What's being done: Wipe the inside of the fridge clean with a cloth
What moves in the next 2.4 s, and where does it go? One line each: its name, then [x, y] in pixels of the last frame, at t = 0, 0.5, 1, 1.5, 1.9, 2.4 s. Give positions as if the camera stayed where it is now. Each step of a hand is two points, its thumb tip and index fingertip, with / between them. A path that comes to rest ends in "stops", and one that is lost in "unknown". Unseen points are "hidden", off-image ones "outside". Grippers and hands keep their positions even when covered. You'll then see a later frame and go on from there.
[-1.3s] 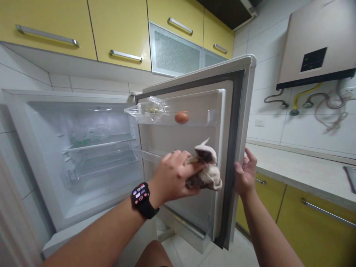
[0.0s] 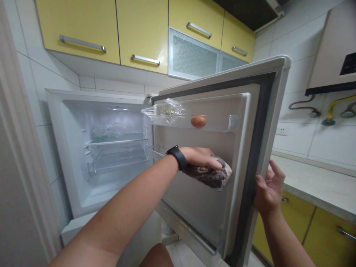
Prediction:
gray-brown and cream cleaning cloth: [211, 174] [169, 156] [162, 145] [171, 149] [165, 137] [190, 146]
left hand: [220, 170]/[212, 170] [175, 152]/[170, 153] [163, 147]/[161, 143] [173, 151]/[172, 149] [163, 130]/[160, 128] [192, 136]/[187, 133]

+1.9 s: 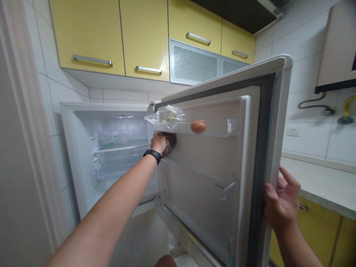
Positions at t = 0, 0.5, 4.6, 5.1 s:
gray-brown and cream cleaning cloth: [168, 142] [193, 151] hidden hidden
white fridge door with clear shelves: [206, 172] [205, 170] [199, 164] [199, 164]
left hand: [166, 135]/[163, 134] [194, 141]/[189, 138] unknown

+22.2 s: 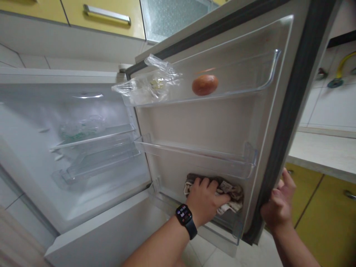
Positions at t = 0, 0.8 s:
gray-brown and cream cleaning cloth: [220, 193] [165, 160]
left hand: [221, 201]/[226, 199] [166, 166]/[169, 158]

